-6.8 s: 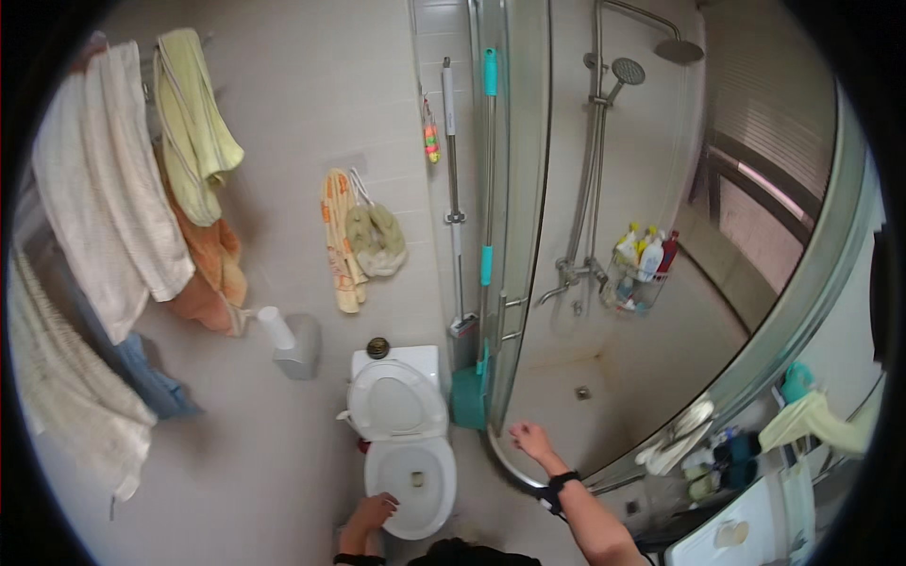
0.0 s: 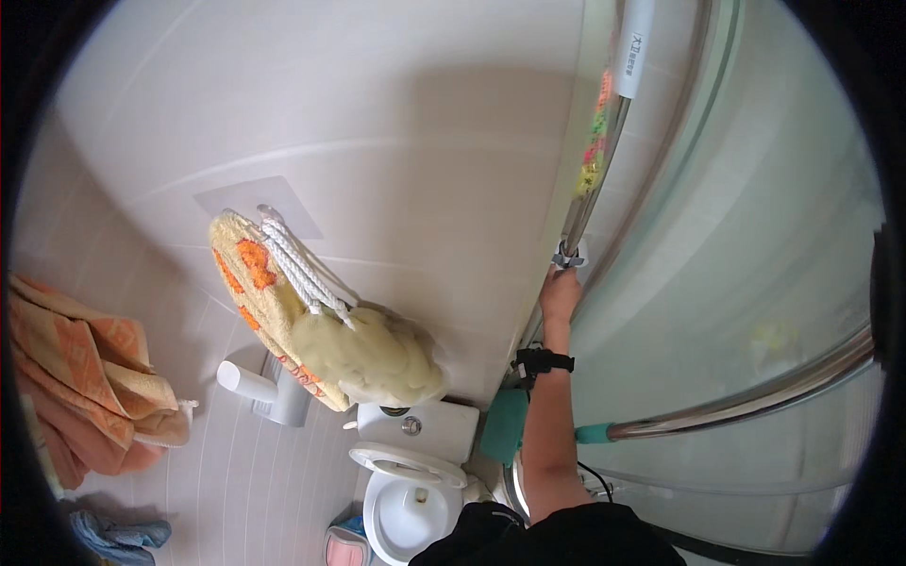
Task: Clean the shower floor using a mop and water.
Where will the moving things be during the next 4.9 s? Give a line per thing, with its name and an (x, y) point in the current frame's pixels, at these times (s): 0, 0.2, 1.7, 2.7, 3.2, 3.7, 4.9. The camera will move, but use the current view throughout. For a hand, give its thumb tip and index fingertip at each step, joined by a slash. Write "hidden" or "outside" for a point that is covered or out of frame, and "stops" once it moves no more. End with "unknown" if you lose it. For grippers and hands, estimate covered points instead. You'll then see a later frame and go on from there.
mop with steel pole and white grip: (569, 249) (570, 248) (565, 246) (582, 295) (654, 429) hidden outside
right hand: (549, 261)/(561, 267) (550, 260)/(563, 262) (581, 239)/(551, 251) (598, 299)/(568, 307) (713, 417)/(624, 430) unknown

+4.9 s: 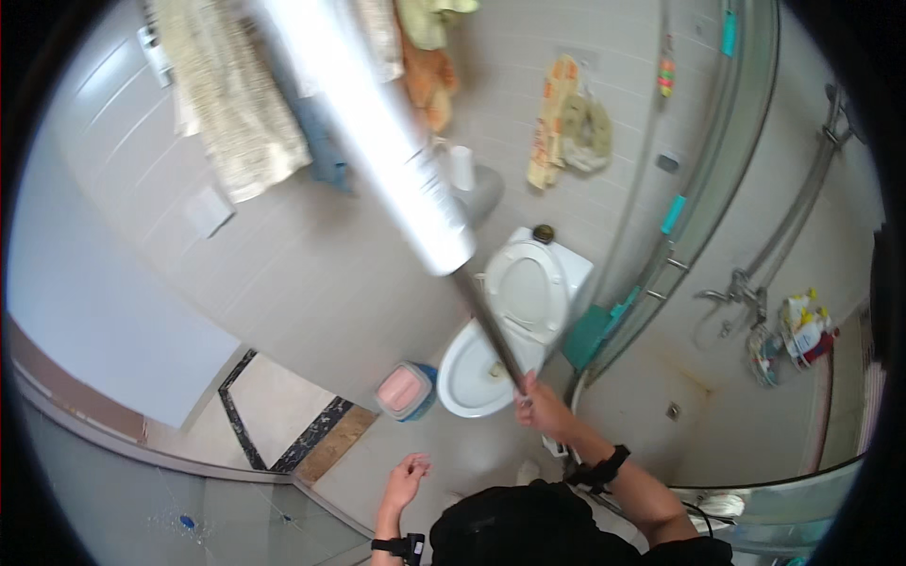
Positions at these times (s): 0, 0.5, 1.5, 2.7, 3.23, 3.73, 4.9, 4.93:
mop with steel pole and white grip: (514, 375) (302, 438) (162, 401) (142, 340) (161, 340) (163, 335) (162, 457) (167, 463)
left hand: (422, 462)/(426, 455) (295, 493)/(291, 468) (95, 349)/(107, 340) (140, 318)/(150, 326) (160, 320)/(169, 325) (162, 331)/(173, 330) (150, 475)/(162, 469) (154, 482)/(168, 476)
right hand: (531, 368)/(519, 394) (303, 432)/(309, 446) (202, 409)/(210, 419) (186, 242)/(201, 214) (202, 240)/(206, 217) (260, 314)/(279, 299) outside outside

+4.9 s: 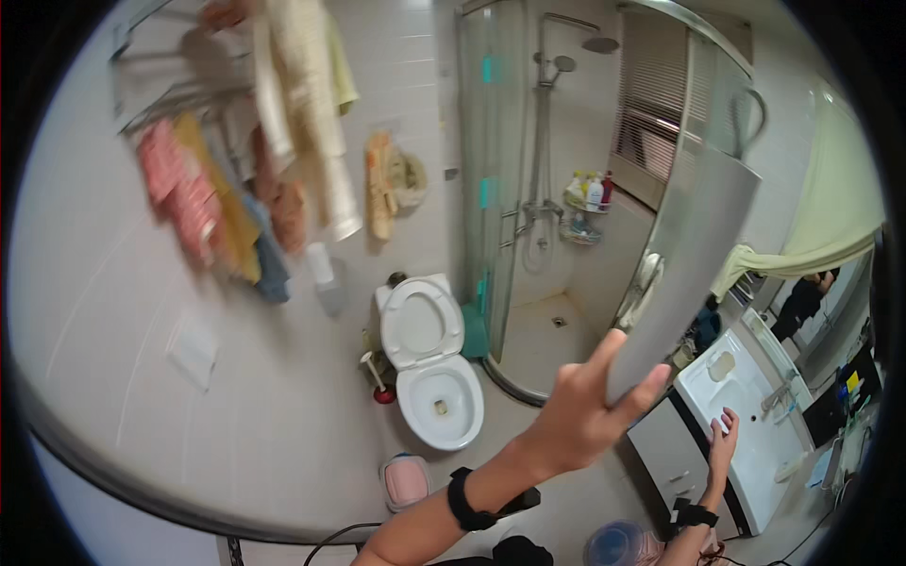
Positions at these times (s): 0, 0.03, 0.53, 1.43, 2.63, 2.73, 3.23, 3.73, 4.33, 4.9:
mop with steel pole and white grip: (634, 361) (635, 348) (660, 258) (660, 268) (646, 270) (645, 272) (664, 272) (707, 299) (711, 302) (703, 294)
large pale yellow towel: (828, 198) (828, 198) (828, 198) (818, 218) (818, 233) (821, 234) (823, 248) (815, 278) (825, 286) (824, 286)
left hand: (663, 380)/(648, 354) (668, 354)/(652, 333) (686, 238)/(678, 236) (674, 226)/(668, 234) (656, 224)/(654, 232) (655, 226)/(653, 234) (685, 239)/(677, 239) (732, 272)/(727, 272) (737, 272)/(732, 274) (730, 264)/(724, 266)
right hand: (717, 418)/(727, 406) (723, 413)/(732, 402) (784, 370)/(780, 374) (771, 261)/(775, 267) (803, 267)/(797, 264) (806, 264)/(801, 261) (789, 294)/(788, 294) (797, 345)/(798, 352) (812, 352)/(812, 357) (797, 373)/(803, 380)

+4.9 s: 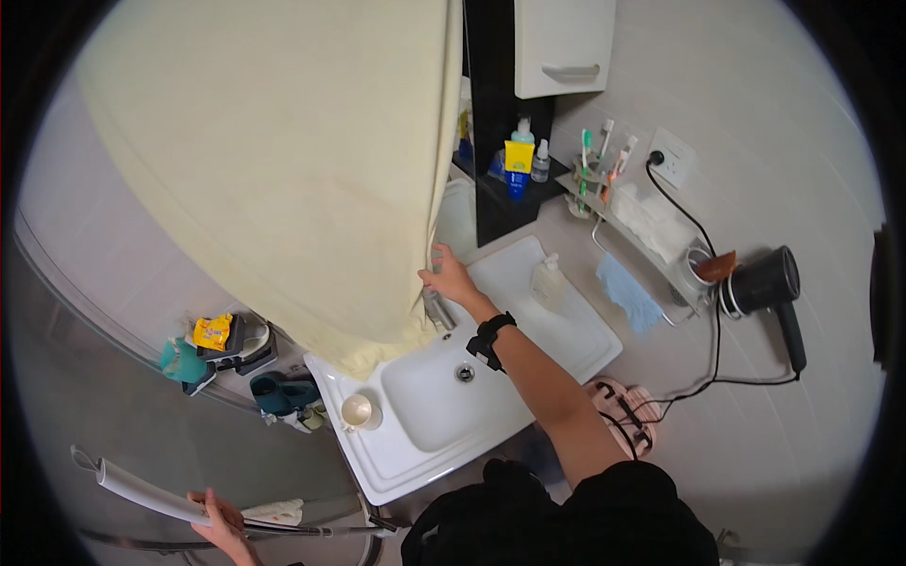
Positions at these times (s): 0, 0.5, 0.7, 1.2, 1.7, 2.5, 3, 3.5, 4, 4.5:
mop with steel pole and white grip: (262, 528) (259, 525) (261, 531) (267, 519) (253, 449) (242, 379) (226, 360) stops
left hand: (205, 484)/(210, 497) (206, 480)/(213, 497) (207, 487)/(212, 501) (211, 472)/(216, 482) (202, 386)/(212, 403) (200, 312)/(189, 316) (251, 324)/(221, 313) (292, 302)/(257, 294) (316, 314)/(294, 302) (412, 300)/(412, 280)
right hand: (424, 269)/(437, 247) (436, 287)/(446, 267) (457, 333)/(462, 330) (466, 317)/(468, 302) (484, 296)/(482, 282) (485, 294)/(485, 285) (473, 249)/(474, 236) (447, 233)/(450, 226) (434, 190)/(435, 177) (455, 237)/(458, 233)

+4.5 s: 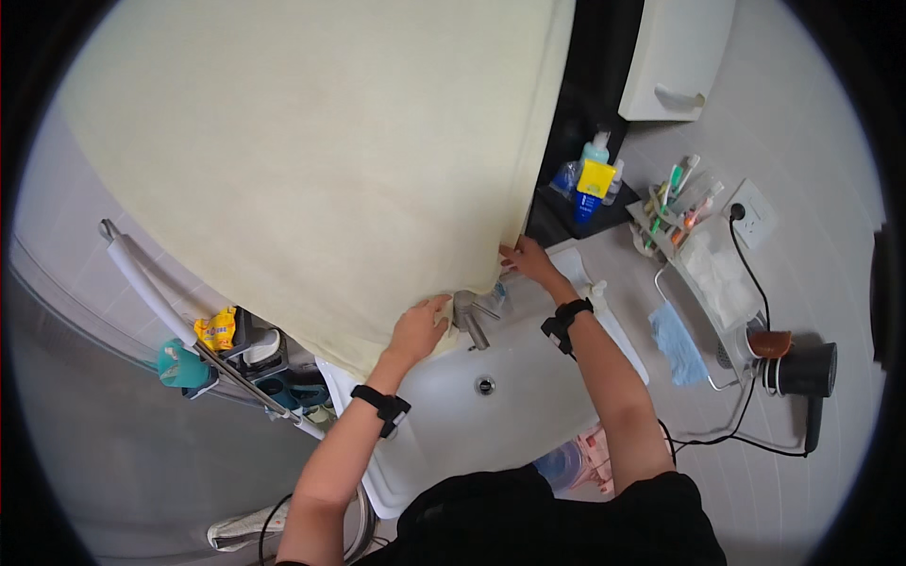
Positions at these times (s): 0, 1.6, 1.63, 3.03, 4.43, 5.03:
large pale yellow towel: (347, 156) (367, 146) (363, 145) (367, 167) (345, 168) (349, 177)
small blue and white packet: (500, 293) (550, 345) (549, 343) (518, 315) (526, 258) (520, 291)
left hand: (447, 318)/(448, 294) (543, 255)/(553, 250) (546, 261)/(556, 258) (528, 241)/(533, 211) (286, 356)/(286, 361) (273, 368)/(275, 376)
right hand: (499, 248)/(501, 241) (556, 341)/(555, 349) (555, 340)/(554, 347) (524, 308)/(528, 309) (529, 252)/(530, 262) (524, 283)/(526, 288)

